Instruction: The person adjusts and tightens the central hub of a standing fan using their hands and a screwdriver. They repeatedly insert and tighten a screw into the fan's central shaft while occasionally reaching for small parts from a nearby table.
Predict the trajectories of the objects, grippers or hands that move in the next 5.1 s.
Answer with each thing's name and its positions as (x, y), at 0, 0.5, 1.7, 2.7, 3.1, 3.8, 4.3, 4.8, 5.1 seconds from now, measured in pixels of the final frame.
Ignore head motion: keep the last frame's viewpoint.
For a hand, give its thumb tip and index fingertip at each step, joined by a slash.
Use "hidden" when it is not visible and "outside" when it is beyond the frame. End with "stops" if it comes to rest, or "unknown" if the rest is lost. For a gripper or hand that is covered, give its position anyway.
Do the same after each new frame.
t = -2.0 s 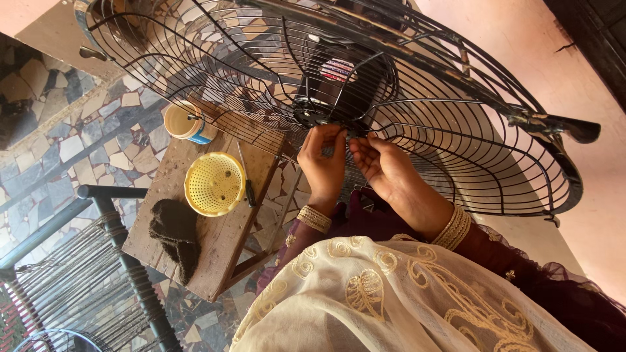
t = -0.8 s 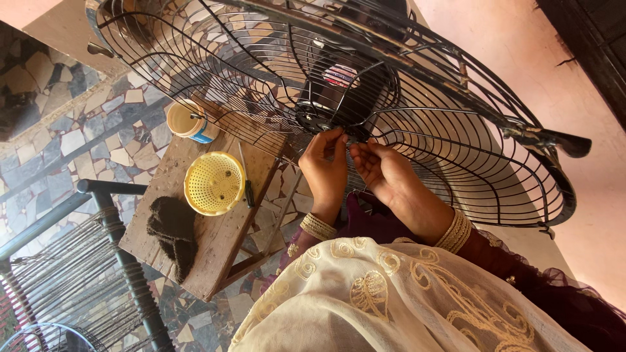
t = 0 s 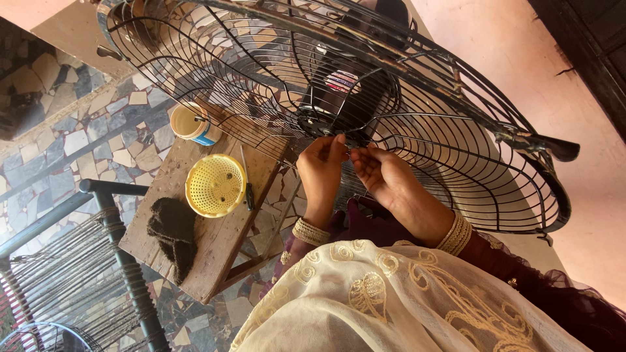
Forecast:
left hand: (341, 136)/(340, 139) (340, 137)/(337, 140) (346, 141)/(339, 139) (339, 138)/(333, 144) (346, 137)/(341, 144) (346, 144)/(340, 147) (343, 142)/(339, 146) (346, 144)/(340, 146) (348, 152)/(339, 150)

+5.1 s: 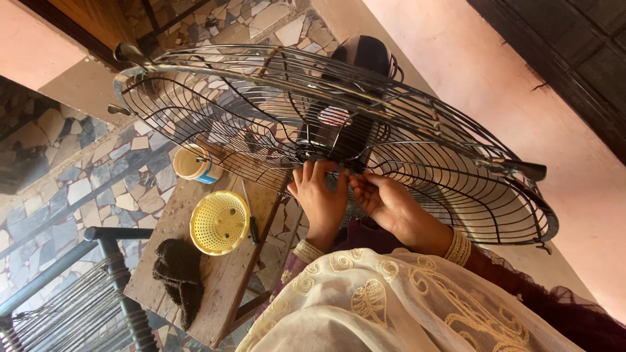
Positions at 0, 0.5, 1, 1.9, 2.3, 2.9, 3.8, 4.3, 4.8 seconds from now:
black wire fan guard: (333, 137) (333, 137) (333, 137) (333, 137) (333, 137) (333, 137) (333, 137) (321, 131) (326, 130)
small metal screw: hidden hidden hidden hidden hidden hidden (344, 246) (358, 162) (361, 164)
left hand: (343, 174)/(335, 173) (341, 166)/(332, 167) (341, 165)/(337, 169) (345, 165)/(341, 169) (340, 171)/(338, 170) (347, 221)/(347, 216) (270, 223)/(265, 217) (216, 158)/(208, 153) (214, 151)/(212, 153)
right hand: (367, 175)/(357, 177) (367, 174)/(357, 177) (367, 175)/(359, 178) (370, 174)/(361, 177) (376, 171)/(366, 175) (364, 218)/(357, 218) (359, 245)/(355, 243) (358, 163)/(367, 161) (362, 163)/(371, 162)

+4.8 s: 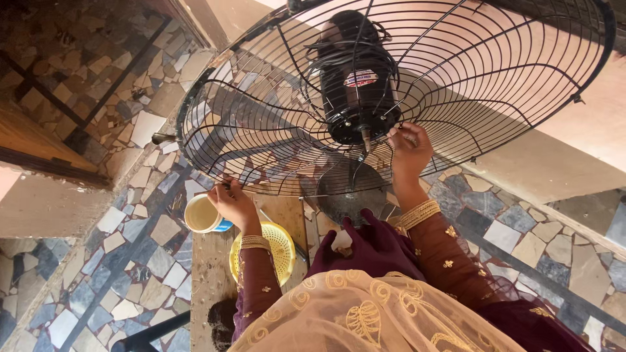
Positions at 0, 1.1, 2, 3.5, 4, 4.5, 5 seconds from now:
black wire fan guard: (377, 93) (380, 93) (380, 94) (390, 125) stops
left hand: (233, 181)/(232, 183) (233, 178)/(230, 181) (242, 182)/(239, 187) (251, 220)/(240, 220) (292, 269)/(292, 267) (274, 250)/(270, 249) (278, 246)/(273, 248)
right hand: (393, 130)/(401, 125) (396, 130)/(404, 126) (407, 122)/(408, 121) (355, 200)/(356, 198) (298, 252)/(299, 249) (309, 265)/(308, 263) (318, 270)/(318, 267)

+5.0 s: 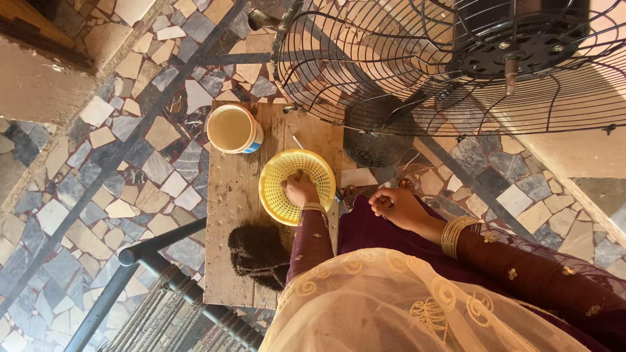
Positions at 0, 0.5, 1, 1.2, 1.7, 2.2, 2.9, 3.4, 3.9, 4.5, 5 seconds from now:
small metal screw: hidden hidden hidden hidden (442, 171) (557, 144) (546, 78) (554, 78) (540, 76) (541, 74) (546, 77)
left hand: (306, 176)/(300, 178) (301, 174)/(300, 178) (300, 180)/(299, 183) (308, 183)/(306, 186) (445, 172)/(442, 164) (568, 146)/(576, 135) (557, 130)/(558, 115) (546, 118)/(538, 114) (538, 83)/(530, 79) (540, 81)/(536, 77) (544, 79)/(534, 78)
right hand: (375, 208)/(373, 204) (377, 212)/(376, 208) (395, 205)/(394, 203) (388, 188)/(387, 186) (444, 177)/(433, 162) (556, 146)/(545, 136) (554, 84)/(547, 82) (564, 83)/(550, 82) (552, 76)/(541, 83) (547, 79)/(542, 88) (553, 80)/(541, 80)

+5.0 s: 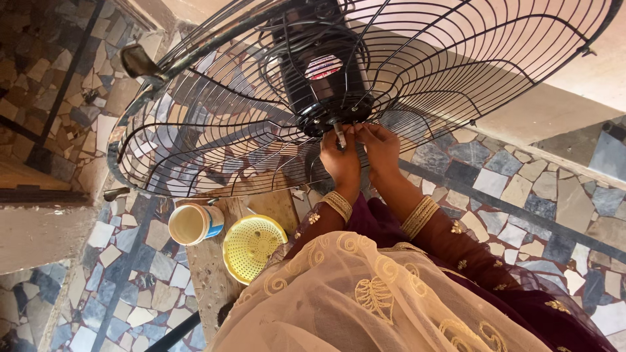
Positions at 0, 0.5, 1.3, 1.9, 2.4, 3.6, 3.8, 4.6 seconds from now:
small metal screw: (355, 126) (357, 126) (362, 121) (362, 123) (362, 123) (361, 128) (362, 127) (344, 146)
left hand: (351, 129)/(347, 130) (353, 128)/(348, 130) (360, 138)/(360, 135) (360, 142)/(362, 137) (357, 141)/(360, 138) (353, 132)/(358, 132) (356, 130)/(358, 131) (337, 144)/(339, 144)
right hand: (360, 127)/(358, 128) (363, 124)/(356, 129) (362, 124)/(367, 124) (364, 125)/(364, 126) (362, 123)/(364, 129) (363, 129)/(365, 128) (366, 129)/(365, 128) (345, 149)/(345, 141)

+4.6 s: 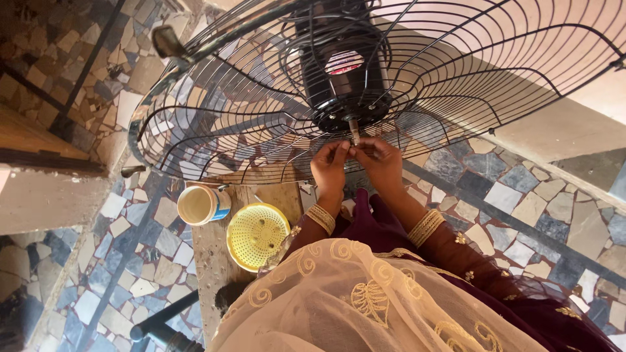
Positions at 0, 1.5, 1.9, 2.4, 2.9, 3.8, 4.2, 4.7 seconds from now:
small metal screw: (351, 147) (321, 136) (318, 135) (321, 132) (321, 134) (324, 137) (328, 136) (331, 136)
left hand: (345, 144)/(347, 144) (320, 144)/(322, 144) (316, 142)/(317, 142) (315, 140)/(320, 140) (318, 141)/(323, 141) (323, 146)/(329, 146) (327, 145)/(331, 146) (330, 145)/(334, 146)
right hand: (352, 149)/(353, 141) (323, 137)/(325, 140) (319, 137)/(322, 141) (322, 135)/(322, 141) (322, 136)/(325, 136) (324, 138)/(330, 137) (329, 138)/(335, 138) (332, 137)/(337, 136)

